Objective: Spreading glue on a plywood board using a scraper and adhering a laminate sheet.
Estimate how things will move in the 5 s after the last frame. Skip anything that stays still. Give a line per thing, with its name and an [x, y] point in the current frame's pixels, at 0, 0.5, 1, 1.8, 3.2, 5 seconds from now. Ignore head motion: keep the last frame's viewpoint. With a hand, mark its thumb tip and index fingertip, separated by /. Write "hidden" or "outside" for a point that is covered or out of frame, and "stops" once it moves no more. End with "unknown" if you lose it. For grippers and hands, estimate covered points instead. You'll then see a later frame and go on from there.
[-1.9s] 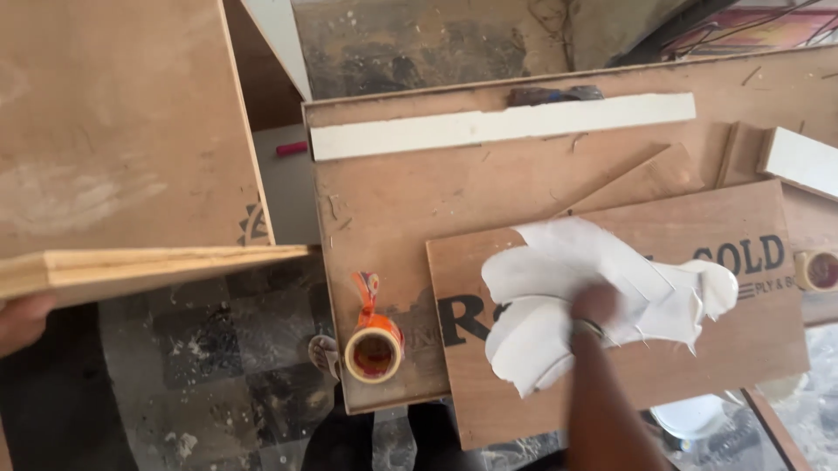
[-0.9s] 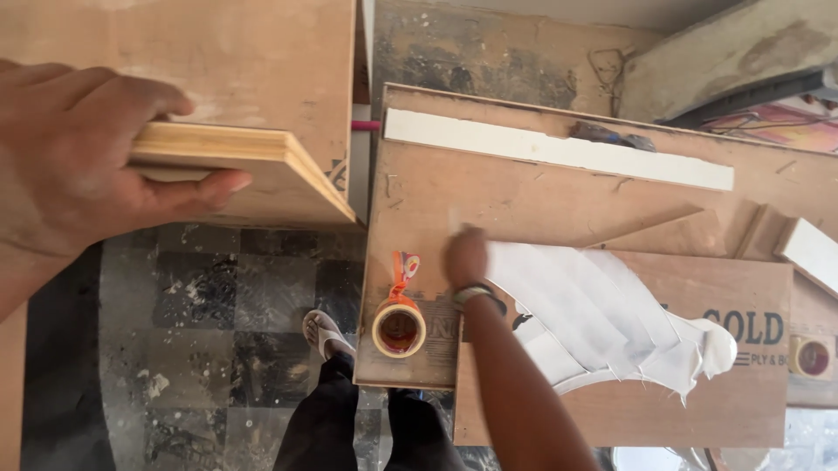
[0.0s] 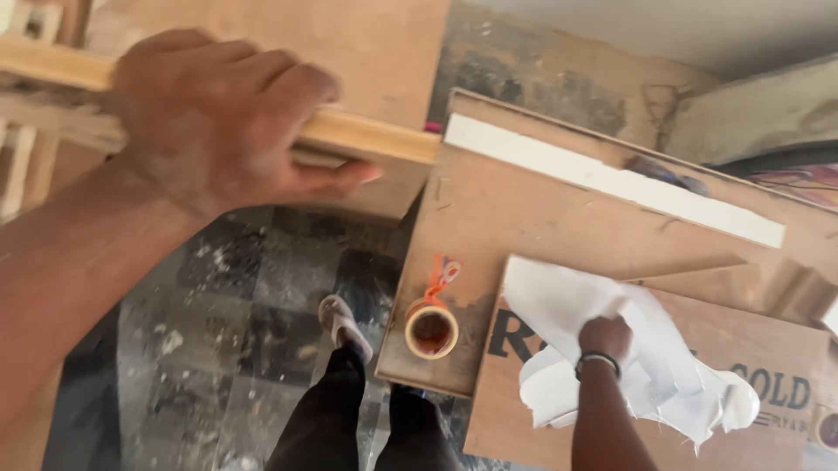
small flat glue scraper: [613, 309] [591, 294] [481, 315] [475, 381] [478, 451] [629, 355]
large plywood panel with BWP stamps: [281, 167] [281, 166] [293, 143] [267, 143] [259, 256] [259, 256]
left hand: [360, 184]/[298, 86] [357, 190]/[293, 98] [334, 158]/[323, 80] [325, 144]/[291, 54] outside/[329, 470] unknown
right hand: [573, 303]/[578, 304] [583, 316]/[592, 310] [513, 337]/[514, 335] [514, 388]/[518, 373] [511, 464]/[510, 443] [635, 389]/[639, 381]

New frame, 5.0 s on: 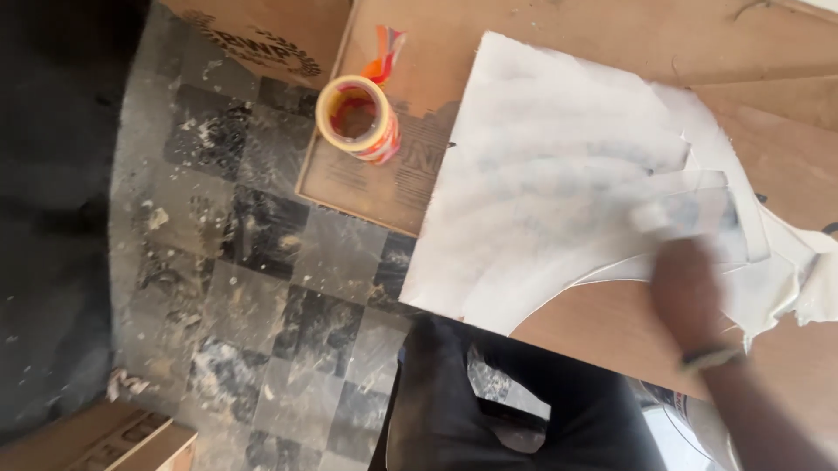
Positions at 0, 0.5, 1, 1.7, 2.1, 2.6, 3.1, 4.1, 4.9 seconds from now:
small flat glue scraper: [657, 222] [593, 216] [622, 235] [696, 237] [535, 367] [559, 326] [698, 249] [645, 390] [768, 325]
right hand: [662, 270]/[669, 258] [604, 246]/[606, 240] [634, 266]/[635, 248] [697, 266]/[703, 261] [639, 360]/[647, 348] [594, 357]/[595, 345] [702, 275]/[705, 278] [657, 412]/[655, 391] [787, 340]/[786, 327]

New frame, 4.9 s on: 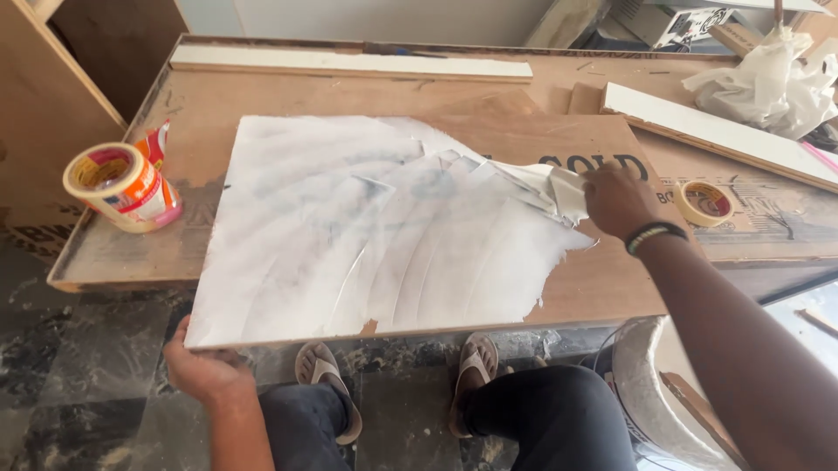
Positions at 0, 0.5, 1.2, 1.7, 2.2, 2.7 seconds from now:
small flat glue scraper: [568, 195] [581, 221] [609, 192] [606, 275] [626, 293] [591, 223]
left hand: [175, 336]/[192, 313] [183, 334]/[200, 317] [219, 330]/[210, 324] [205, 335]/[208, 321] [180, 343]/[195, 325] [178, 346]/[193, 324]
right hand: [584, 192]/[579, 190] [587, 245]/[572, 234] [626, 216]/[614, 210] [658, 274]/[629, 263] [670, 292]/[644, 278] [631, 233]/[616, 223]

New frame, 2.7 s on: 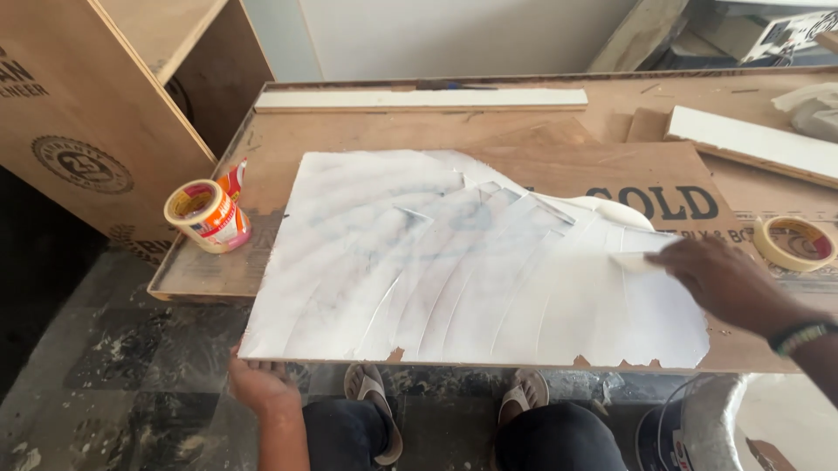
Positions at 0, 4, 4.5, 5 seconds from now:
small flat glue scraper: [634, 263] outside [711, 290] [666, 312]
left hand: [232, 351]/[247, 332] [499, 429]/[488, 403] [488, 396]/[475, 374] [491, 400]/[482, 371]
right hand: [679, 277]/[663, 265] outside [712, 321]/[711, 301] [653, 333]/[656, 319]

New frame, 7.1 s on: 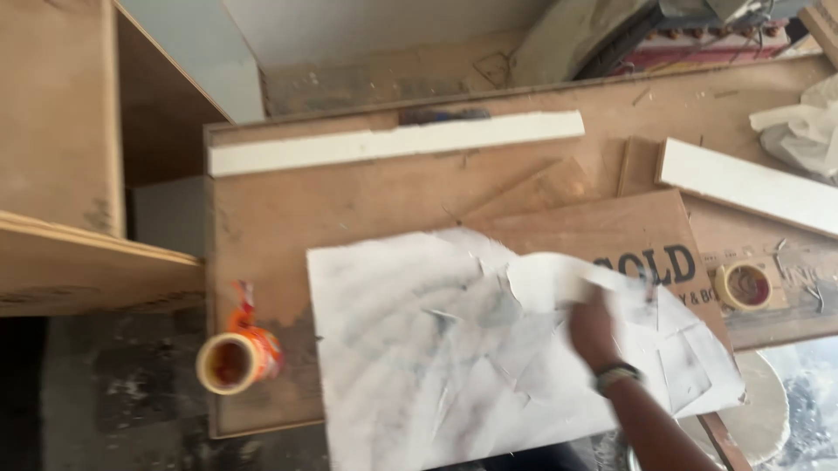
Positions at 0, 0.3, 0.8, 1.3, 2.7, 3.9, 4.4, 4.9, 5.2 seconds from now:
small flat glue scraper: [574, 290] [580, 299] [650, 303] [520, 208] [666, 336] [564, 170] [509, 277] [781, 317] [591, 201]
left hand: [342, 450]/[332, 441] [278, 259]/[271, 261] [370, 158]/[363, 155] [376, 161]/[369, 159] [380, 158]/[372, 158] [371, 173]/[366, 168] outside/[294, 470] outside outside
right hand: [578, 309]/[583, 293] [577, 299]/[590, 299] [604, 307]/[609, 307] [517, 240]/[528, 235] [633, 343]/[660, 342] [566, 202]/[570, 197] [525, 265]/[506, 268] [792, 311]/[763, 314] [616, 188]/[593, 196]

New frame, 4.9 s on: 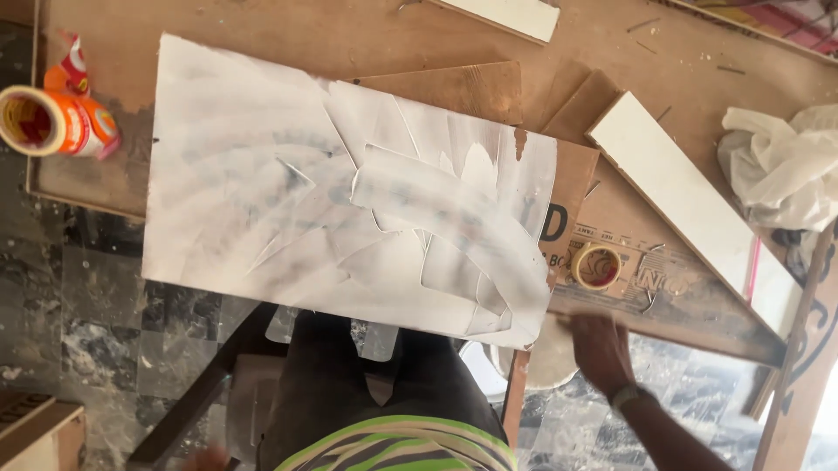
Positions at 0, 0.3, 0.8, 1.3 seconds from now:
small flat glue scraper: [566, 322] [481, 159] [550, 225] [491, 213]
left hand: [215, 452]/[212, 438] [244, 381]/[239, 364] [258, 450]/[251, 441] [273, 404]/[267, 398]
right hand: [575, 323]/[558, 313] [510, 159]/[485, 156] [559, 235]/[538, 225] [508, 208]/[476, 201]

